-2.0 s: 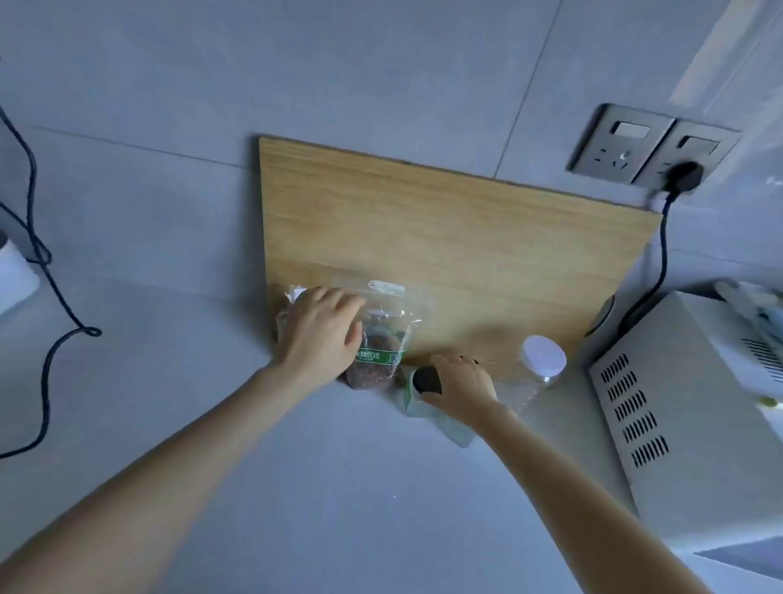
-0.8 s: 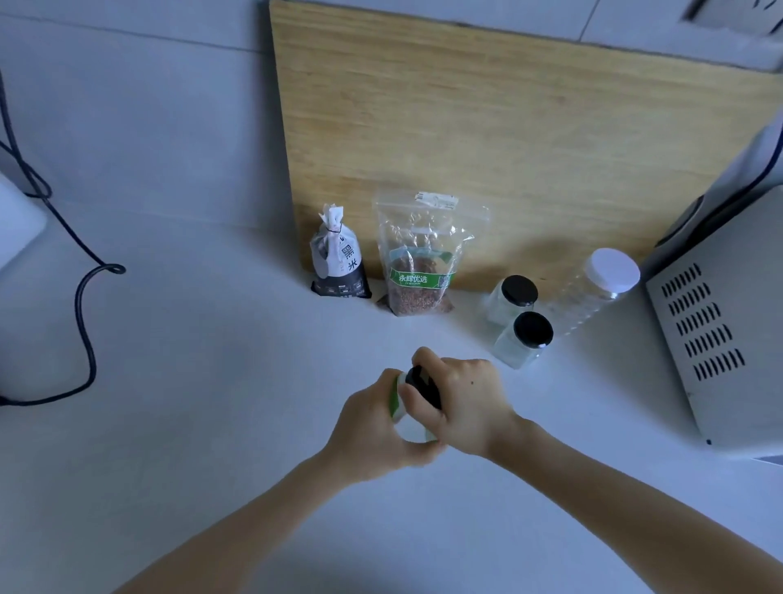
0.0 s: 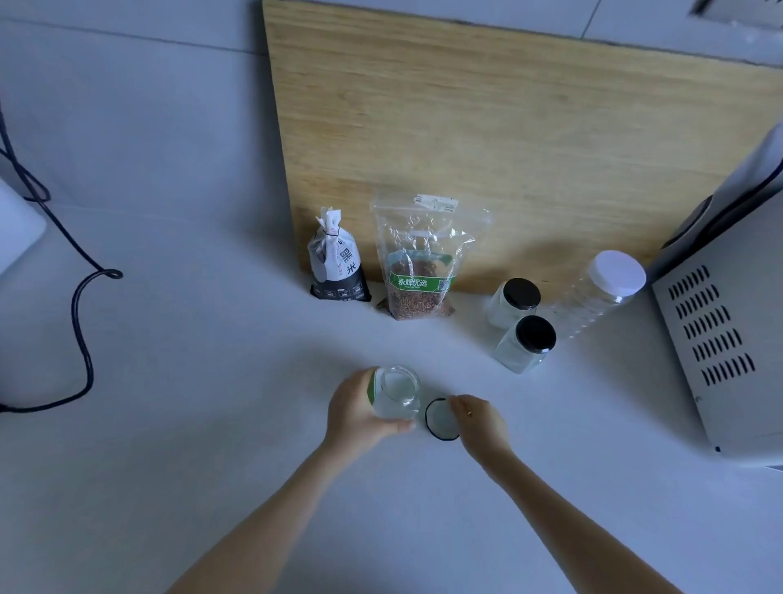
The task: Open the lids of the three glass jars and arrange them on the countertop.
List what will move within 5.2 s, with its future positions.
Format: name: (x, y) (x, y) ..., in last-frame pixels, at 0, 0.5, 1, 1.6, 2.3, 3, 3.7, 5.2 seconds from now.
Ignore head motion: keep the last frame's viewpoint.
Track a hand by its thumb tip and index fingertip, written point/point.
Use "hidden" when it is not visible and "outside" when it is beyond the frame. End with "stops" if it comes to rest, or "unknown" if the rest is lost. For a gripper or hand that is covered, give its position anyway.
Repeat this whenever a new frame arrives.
square glass jar with green label: (521, 349) (521, 349) (519, 346) (482, 406) (446, 359) (421, 383) hidden (410, 387)
square glass jar with white label: (508, 306) (508, 306) (508, 306) (508, 306) (508, 306) (504, 313) (498, 379) (465, 357)
black metal jar lid: (536, 333) (536, 333) (533, 329) (523, 364) (525, 429) (527, 407) stops
black metal jar lid: (521, 293) (521, 293) (521, 293) (521, 293) (521, 293) (516, 290) (549, 361) (560, 418)
left hand: (416, 425)/(394, 382) (412, 423)/(392, 378) (434, 393)/(420, 343) (508, 436)/(497, 368) (454, 392)/(454, 339) (429, 411)/(434, 348) (513, 420)/(514, 366) (459, 382)/(450, 339)
right hand: (455, 399)/(464, 421) (521, 353)/(536, 344) (511, 331)/(541, 328) (489, 371)/(492, 350) (516, 413)/(518, 427) (498, 300)/(520, 288) (504, 378)/(511, 339) (547, 405)/(534, 406)

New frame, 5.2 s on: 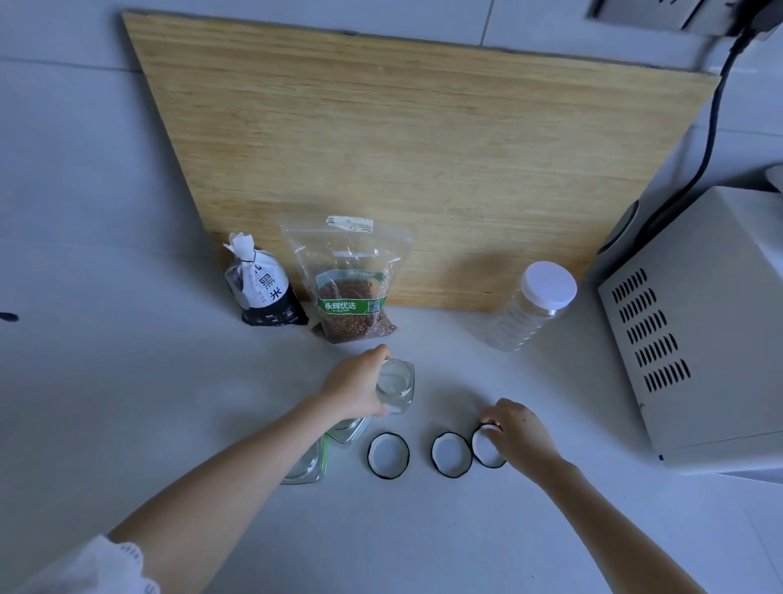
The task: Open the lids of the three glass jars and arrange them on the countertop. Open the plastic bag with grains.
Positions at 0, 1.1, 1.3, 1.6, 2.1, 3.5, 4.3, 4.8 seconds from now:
square glass jar with white label: (394, 385) (395, 410) stops
clear zip bag of red grains with green label: (349, 282) (347, 281) (350, 287) (348, 321) (346, 322) (351, 319) stops
left hand: (394, 409)/(386, 363) (335, 268)/(340, 286) (338, 241)/(346, 261) (354, 233)/(359, 258) (345, 272)/(352, 276) (298, 251)/(291, 269) (321, 274)/(296, 281) (374, 266)/(350, 209)
right hand: (490, 424)/(479, 425) (377, 241)/(384, 212) (362, 226)/(361, 230) (358, 250)/(361, 261) (343, 261)/(352, 279) (424, 258)/(421, 266) (395, 271)/(406, 276) (393, 254)/(393, 233)

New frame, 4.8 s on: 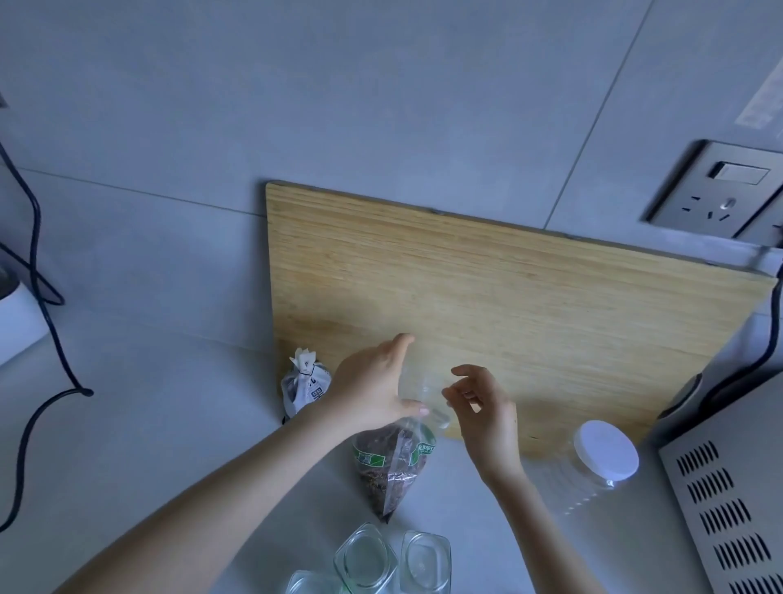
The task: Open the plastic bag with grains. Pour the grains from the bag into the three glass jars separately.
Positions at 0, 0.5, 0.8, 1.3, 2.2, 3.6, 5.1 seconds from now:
clear zip bag of red grains with green label: (395, 447) (405, 445) (453, 394) (473, 466) outside outside outside
left hand: (427, 404)/(410, 342) (407, 370)/(399, 396) (461, 316)/(454, 327) (425, 364)/(412, 366) (422, 572)/(421, 553) (437, 537)/(434, 503) (336, 592)/outside
right hand: (445, 391)/(450, 375) (423, 447)/(457, 397) (459, 417)/(450, 383) (524, 475)/(499, 446) outside outside outside

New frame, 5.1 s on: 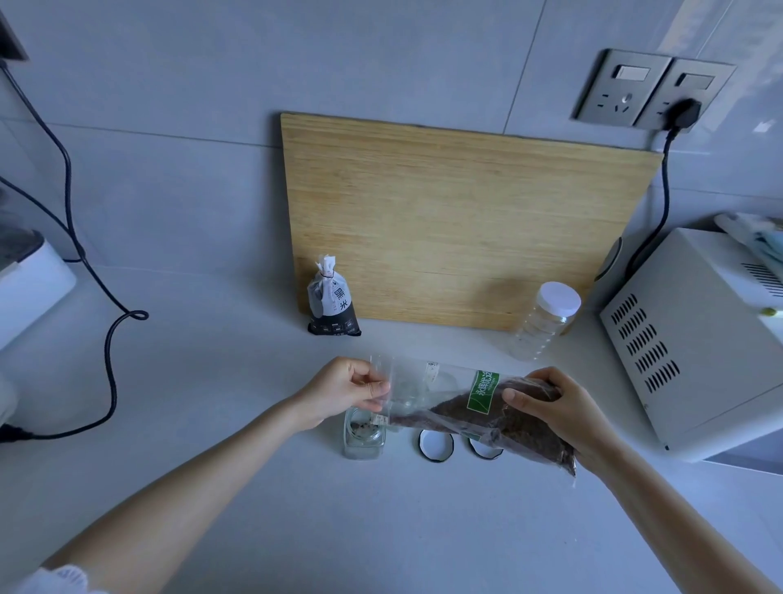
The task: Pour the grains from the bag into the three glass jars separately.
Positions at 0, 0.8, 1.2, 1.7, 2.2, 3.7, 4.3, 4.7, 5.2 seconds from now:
right hand: (500, 395)/(518, 386) (489, 388)/(513, 378) (486, 384)/(512, 376) (487, 386)/(511, 376) (486, 384)/(509, 375) (487, 380)/(509, 371) stops

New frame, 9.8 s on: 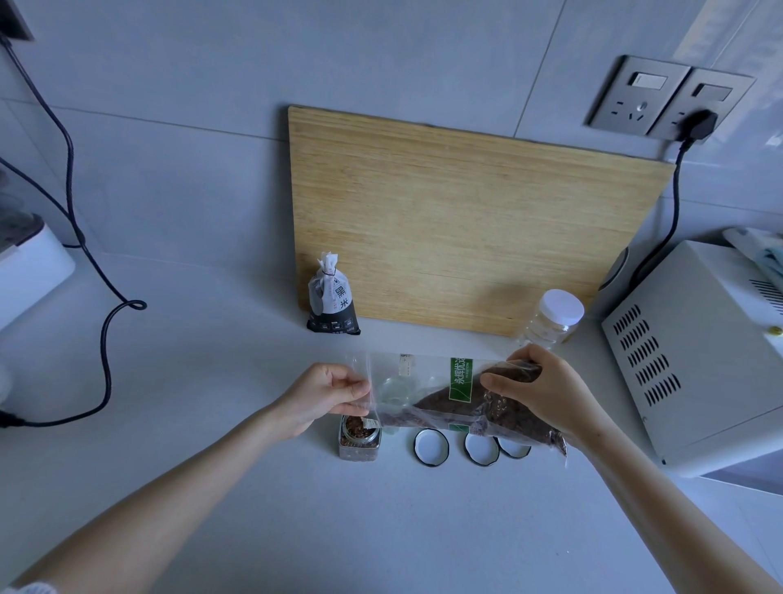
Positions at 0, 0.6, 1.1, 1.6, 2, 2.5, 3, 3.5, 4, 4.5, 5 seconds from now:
clear zip bag of red grains with green label: (458, 397) (457, 397) (462, 407) (474, 415) (502, 390) (494, 382) (491, 378) stops
left hand: (369, 388)/(372, 392) (368, 387)/(371, 392) (380, 385)/(380, 389) (399, 378)/(395, 383) (429, 348)/(428, 350) (416, 359)/(415, 362) (408, 361)/(408, 364) stops
right hand: (479, 379)/(503, 370) (478, 377)/(503, 367) (488, 393)/(506, 388) (508, 406)/(516, 402) (535, 384)/(545, 386) (521, 371)/(542, 368) (514, 364)/(538, 357) (511, 363)/(539, 356) (513, 363)/(539, 353) stops

